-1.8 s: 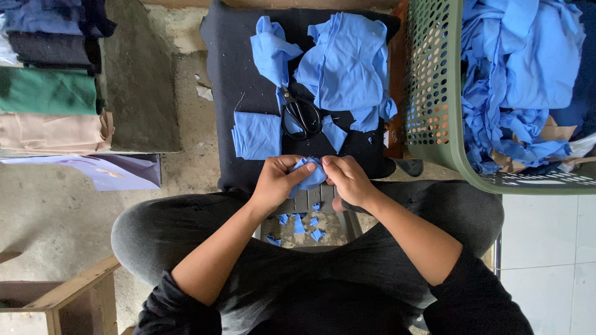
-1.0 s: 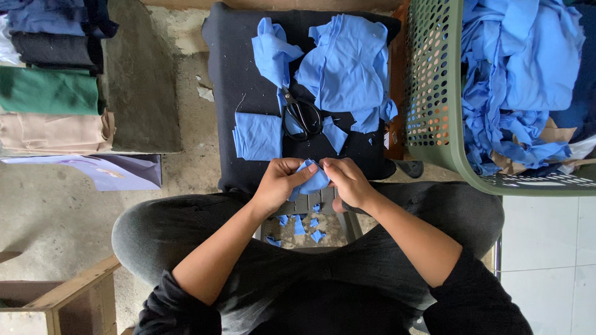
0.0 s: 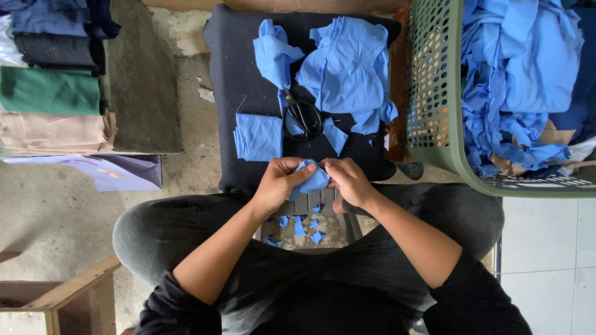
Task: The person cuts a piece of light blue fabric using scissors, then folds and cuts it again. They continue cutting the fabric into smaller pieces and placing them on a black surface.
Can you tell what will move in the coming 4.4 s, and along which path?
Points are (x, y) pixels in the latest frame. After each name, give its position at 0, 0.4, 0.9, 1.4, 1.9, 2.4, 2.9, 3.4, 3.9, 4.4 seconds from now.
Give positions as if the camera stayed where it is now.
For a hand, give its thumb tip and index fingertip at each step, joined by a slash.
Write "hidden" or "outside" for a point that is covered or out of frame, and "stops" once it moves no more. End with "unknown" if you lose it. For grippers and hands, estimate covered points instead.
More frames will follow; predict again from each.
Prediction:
light blue fabric piece: (310, 180) (310, 180) (310, 180) (310, 181) (310, 180) (310, 180) (310, 178) (293, 165) (302, 167) (307, 165)
small metal thread snips: hidden hidden hidden (320, 167) (319, 166) (319, 166) (337, 163) (357, 160) (354, 156) (359, 149)
left hand: (313, 165)/(314, 177) (315, 165)/(317, 176) (315, 166)/(315, 178) (313, 167)/(311, 181) (313, 168)/(311, 181) (316, 167)/(315, 180) (313, 162)/(313, 175) (277, 136)/(282, 146) (303, 156)/(298, 146) (291, 143)/(302, 158)
right hand: (323, 163)/(327, 183) (325, 162)/(334, 184) (324, 164)/(331, 183) (324, 165)/(333, 183) (323, 163)/(334, 184) (323, 163)/(332, 185) (338, 151)/(333, 176) (326, 172)/(360, 171) (326, 171)/(357, 168) (328, 165)/(356, 167)

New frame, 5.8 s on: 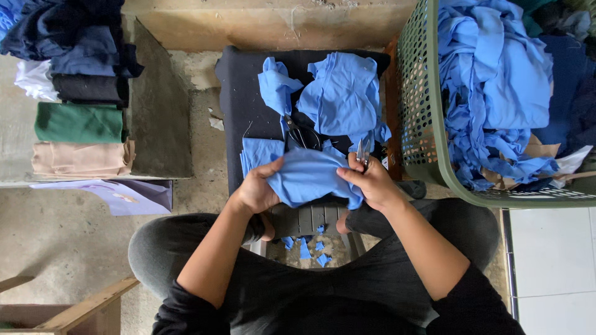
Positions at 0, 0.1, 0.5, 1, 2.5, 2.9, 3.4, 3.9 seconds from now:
light blue fabric piece: (311, 176) (312, 181) (310, 155) (300, 164) (305, 163) (307, 214) (335, 197) (301, 171)
small metal thread snips: (362, 155) (363, 153) (373, 146) (363, 152) (367, 149) (369, 149) (360, 156) (364, 162)
left hand: (283, 158)/(303, 162) (277, 151)/(308, 165) (301, 174)/(298, 157) (279, 169)/(282, 152) (295, 191)/(302, 167) (288, 161)/(326, 159) (341, 202)/(335, 202) (280, 160)/(283, 161)
right hand: (335, 171)/(362, 174) (340, 168)/(364, 170) (347, 156)/(364, 158) (347, 168)/(361, 163) (343, 163)/(364, 156) (342, 168)/(365, 164) (331, 166)/(355, 165) (331, 182)/(364, 179)

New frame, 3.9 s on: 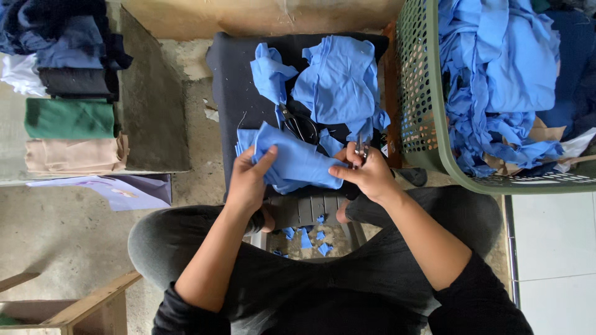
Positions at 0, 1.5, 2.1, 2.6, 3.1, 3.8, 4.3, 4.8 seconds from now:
light blue fabric piece: (294, 162) (204, 245) (206, 238) (197, 248) (195, 238) (194, 236) (202, 246) (208, 258)
small metal thread snips: (359, 151) (220, 241) (209, 247) (207, 265) (182, 265) (188, 255) (265, 176) (258, 161)
left hand: (273, 152)/(276, 153) (148, 207)/(151, 206) (237, 283)/(210, 260) (222, 304)/(192, 277) (224, 243)/(204, 217) (223, 241)/(205, 216) (211, 239)/(207, 214) (232, 232)/(230, 226)
right hand: (326, 173)/(360, 169) (254, 240)/(278, 237) (262, 242)/(283, 237) (279, 234)/(278, 250) (251, 242)/(254, 266) (249, 238)/(257, 261) (303, 170)/(313, 172) (303, 141)/(303, 134)

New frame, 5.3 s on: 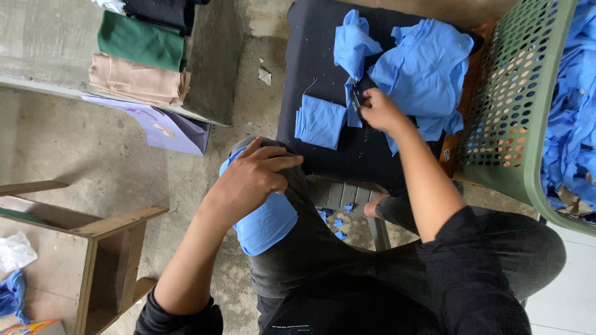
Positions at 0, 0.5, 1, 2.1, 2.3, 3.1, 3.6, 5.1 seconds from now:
light blue fabric piece: (262, 209) (261, 212) (261, 213) (261, 213) (262, 210) (258, 187) stops
large black-handled scissors: (358, 98) (380, 129) (357, 211) (311, 228) (311, 230) (307, 233) (308, 231) (305, 226)
long light blue fabric strip: (354, 49) (361, 54) (346, 95) stops
left hand: (284, 190)/(283, 189) (284, 190)/(284, 191) (291, 186)/(288, 190) (292, 184)/(290, 186) (293, 167)/(296, 171) (281, 208)/(257, 181) (282, 208)/(255, 181) (278, 196)/(254, 169)
right hand: (359, 111)/(364, 97) (382, 140)/(364, 124) (365, 210)/(342, 224) (310, 238)/(300, 235) (312, 237)/(302, 234) (307, 237)/(302, 240) (305, 234)/(302, 242) (303, 229)/(304, 241)

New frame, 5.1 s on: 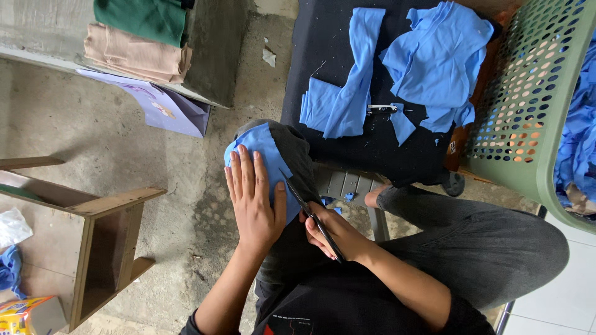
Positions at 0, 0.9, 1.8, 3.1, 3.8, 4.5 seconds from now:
large black-handled scissors: (309, 213) (309, 213) (307, 210) (303, 205) stops
right hand: (304, 216)/(305, 228) (302, 220)/(305, 227) (299, 210)/(301, 222) (293, 206)/(298, 220) (293, 199)/(295, 217) (290, 198)/(293, 217)

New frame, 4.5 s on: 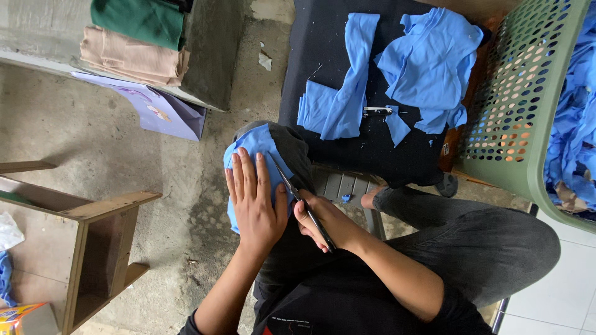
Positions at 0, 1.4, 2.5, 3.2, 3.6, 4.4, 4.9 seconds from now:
light blue fabric piece: (260, 172) (256, 167) (256, 168) (258, 171) (257, 168) (260, 170) (263, 186)
large black-handled scissors: (301, 201) (292, 189) (295, 179) (299, 184) (301, 177) (294, 165) (297, 172)
left hand: (282, 184)/(260, 154) (283, 184)/(259, 154) (282, 180)/(256, 148) (283, 183)/(254, 152) (285, 182)/(257, 150) (286, 183)/(258, 150) (255, 135)/(263, 111)
right hand: (291, 197)/(293, 216) (282, 181)/(287, 211) (282, 169)/(289, 201) (288, 179)/(297, 209) (290, 164)/(294, 198) (288, 157)/(294, 187) (289, 166)/(295, 194)

